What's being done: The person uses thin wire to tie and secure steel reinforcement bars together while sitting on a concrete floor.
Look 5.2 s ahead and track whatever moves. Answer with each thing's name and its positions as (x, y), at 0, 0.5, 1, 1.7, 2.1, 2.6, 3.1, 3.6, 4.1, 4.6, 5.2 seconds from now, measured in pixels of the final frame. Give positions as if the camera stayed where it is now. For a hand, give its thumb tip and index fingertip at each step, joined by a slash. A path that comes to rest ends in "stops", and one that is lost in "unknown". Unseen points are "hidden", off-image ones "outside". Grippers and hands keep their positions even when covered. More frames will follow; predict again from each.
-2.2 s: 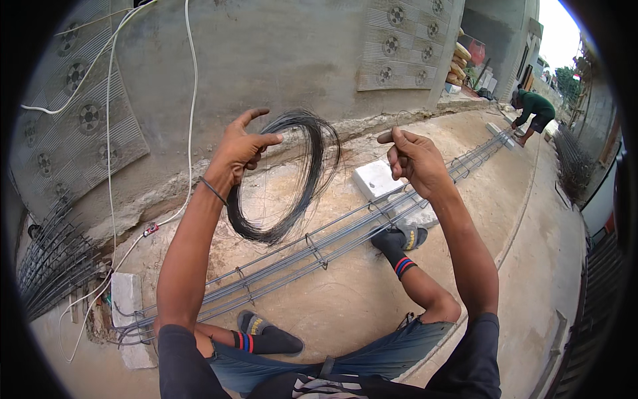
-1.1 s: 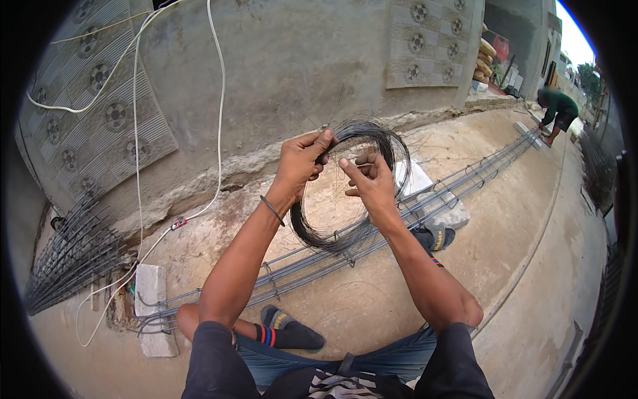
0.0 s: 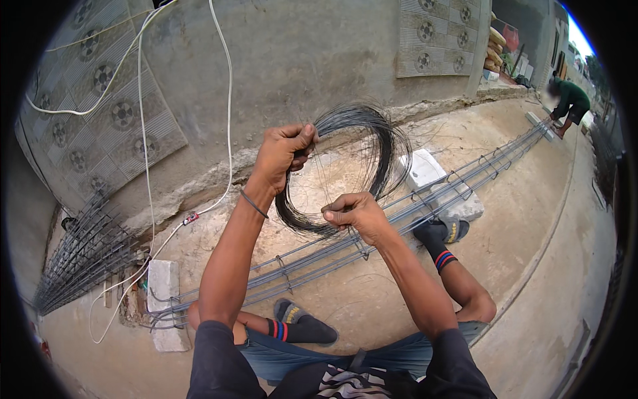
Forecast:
coil of thin dark tie wire: (339, 170) (347, 176) (349, 182) (358, 173) (359, 185) (373, 190) (365, 196) (373, 194) (366, 197) (353, 201) (345, 204)
left hand: (312, 125)/(314, 142) (340, 126)/(337, 121) (349, 128)/(332, 111) (326, 136)/(304, 119) (325, 169)/(331, 185) (343, 143)/(345, 152) (340, 140)/(342, 168) (329, 148)/(333, 172) (320, 169)/(332, 186) (324, 216)/(324, 213) (297, 163)/(328, 200)
right hand: (325, 214)/(325, 213) (366, 175)/(352, 179) (354, 197)/(350, 200) (375, 130)/(375, 140) (377, 116)/(369, 121) (353, 130)/(343, 150) (353, 145)/(341, 164) (317, 173)/(327, 176) (335, 162)/(330, 184) (361, 145)/(348, 165) (321, 191)/(329, 202)

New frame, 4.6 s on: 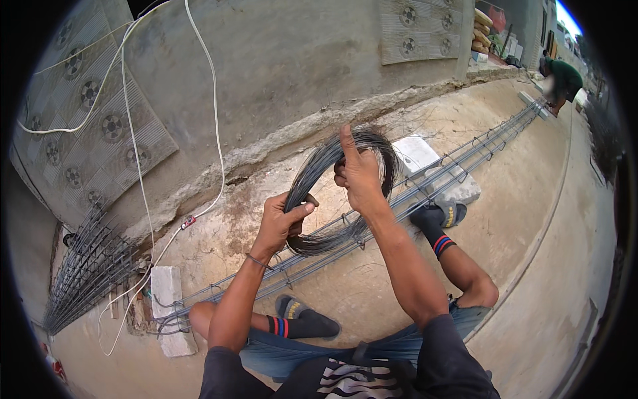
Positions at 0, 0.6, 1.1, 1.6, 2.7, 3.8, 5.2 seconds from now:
coil of thin dark tie wire: (339, 192) (331, 195) (341, 188) (341, 187) (353, 204) (340, 216) (317, 226)
left hand: (311, 209)/(312, 206) (280, 158)/(314, 193) (325, 190)/(328, 193) (309, 157)/(321, 168) (332, 190)/(326, 190) (321, 162)/(331, 175) (299, 194)/(300, 207)
right hand: (342, 135)/(332, 156) (305, 184)/(316, 195) (334, 136)/(339, 155) (326, 162)/(328, 182) (321, 176)/(323, 165) (330, 197)/(318, 188) (306, 183)/(314, 183)

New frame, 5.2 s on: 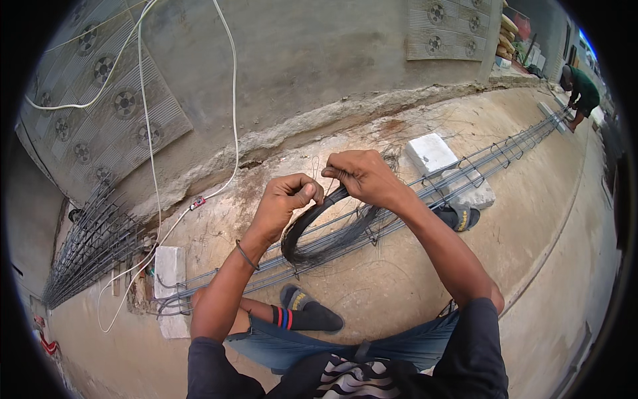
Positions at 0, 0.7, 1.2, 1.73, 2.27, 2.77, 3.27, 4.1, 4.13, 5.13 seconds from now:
coil of thin dark tie wire: (334, 219) (356, 216) (359, 205) (363, 230) (348, 204) (353, 206) (350, 194) (356, 218) (356, 219) (370, 217)
left hand: (318, 186)/(318, 198) (328, 174)/(333, 175) (336, 166)/(339, 175) (344, 186)/(354, 182) (338, 162)/(340, 184) (336, 162)/(331, 183) (345, 186)/(339, 160) (344, 197)/(348, 182) (344, 196)/(348, 181) (356, 195)/(353, 170)
right hand: (325, 174)/(334, 174) (331, 160)/(341, 160) (336, 190)/(346, 172) (335, 163)/(347, 166) (351, 174)/(367, 151) (337, 192)/(335, 193) (345, 195)/(344, 190) (345, 194)/(341, 183) (347, 194)/(342, 184) (357, 171)/(355, 166)

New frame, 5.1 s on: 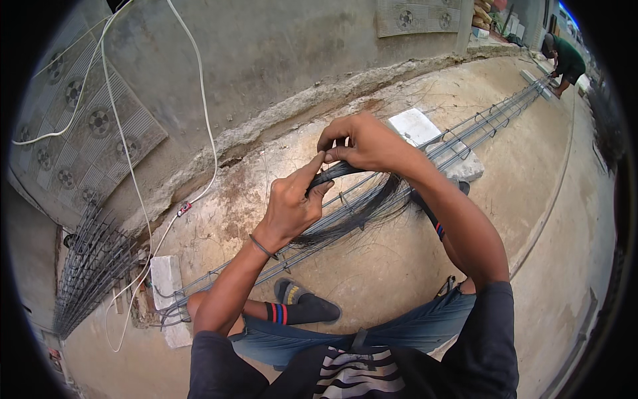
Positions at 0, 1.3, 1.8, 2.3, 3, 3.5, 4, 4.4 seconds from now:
coil of thin dark tie wire: (349, 202) (309, 168) (281, 176) (282, 184) stops
left hand: (331, 182)/(325, 155) (270, 134)/(273, 157) (251, 145)/(263, 162) (255, 140)/(264, 156) (264, 139)/(270, 153) (262, 138)/(268, 153) stops
right hand: (330, 156)/(328, 150) (281, 222)/(278, 212) (267, 233)/(268, 222) (283, 212)/(281, 214) (283, 224)/(287, 220) (284, 229)/(288, 225) (292, 231)/(293, 224) (293, 232)/(295, 224)

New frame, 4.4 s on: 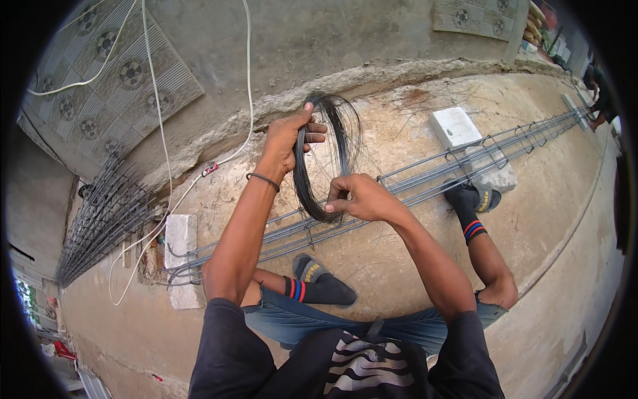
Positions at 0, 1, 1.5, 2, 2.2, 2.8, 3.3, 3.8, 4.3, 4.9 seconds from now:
coil of thin dark tie wire: (324, 160) (252, 148) (166, 114) (118, 122) (175, 166) (249, 184) stops
single strand of thin tie wire: hidden (492, 223) (518, 190) (537, 159) (543, 148) (500, 87) (402, 200) (373, 218) (346, 238) (383, 246)
left hand: (310, 103)/(314, 120) (210, 103)/(216, 107) (110, 97)/(120, 96) (101, 90)/(103, 95) (148, 132)/(142, 135) (298, 166)/(282, 148) (375, 165)/(381, 153) (317, 171)/(329, 180) (282, 172)/(287, 188) (382, 257)/(389, 238)
right hand: (330, 209)/(333, 202) (512, 227)/(511, 231) (580, 221)/(575, 217) (565, 161)/(558, 155) (556, 148)/(546, 144) (523, 120)/(508, 122) (416, 217)/(408, 207) (398, 244)/(390, 236) (393, 270)/(381, 256) (395, 255)/(397, 251)

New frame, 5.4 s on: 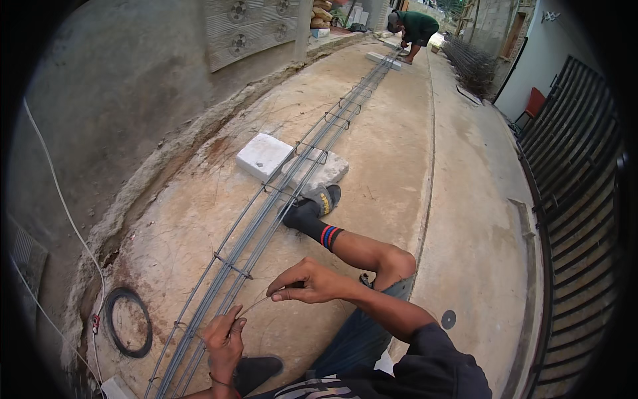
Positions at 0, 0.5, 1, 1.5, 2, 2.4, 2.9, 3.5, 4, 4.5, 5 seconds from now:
single strand of thin tie wire: (254, 304) (258, 293) (253, 275) (264, 253) (253, 255) (253, 268) (247, 270) (257, 278) (264, 305) (265, 312) (263, 291)
left hand: (241, 319)/(240, 312) (229, 313)/(229, 307) (216, 297)/(218, 295) (225, 287)/(226, 284) (240, 277)/(236, 270) (249, 281)/(246, 273) (247, 283)/(244, 274) (237, 295)/(236, 289) (247, 301)/(245, 299) (246, 322)/(242, 322) (263, 300)/(259, 297)
right hand: (279, 301)/(274, 297) (293, 289)/(285, 283) (291, 271)/(284, 261) (327, 207)/(314, 201) (281, 229)/(273, 220) (269, 241)/(266, 222) (256, 257)/(249, 237) (293, 267)/(283, 264) (288, 306)/(285, 305) (294, 304)/(295, 308) (280, 298)/(275, 278)

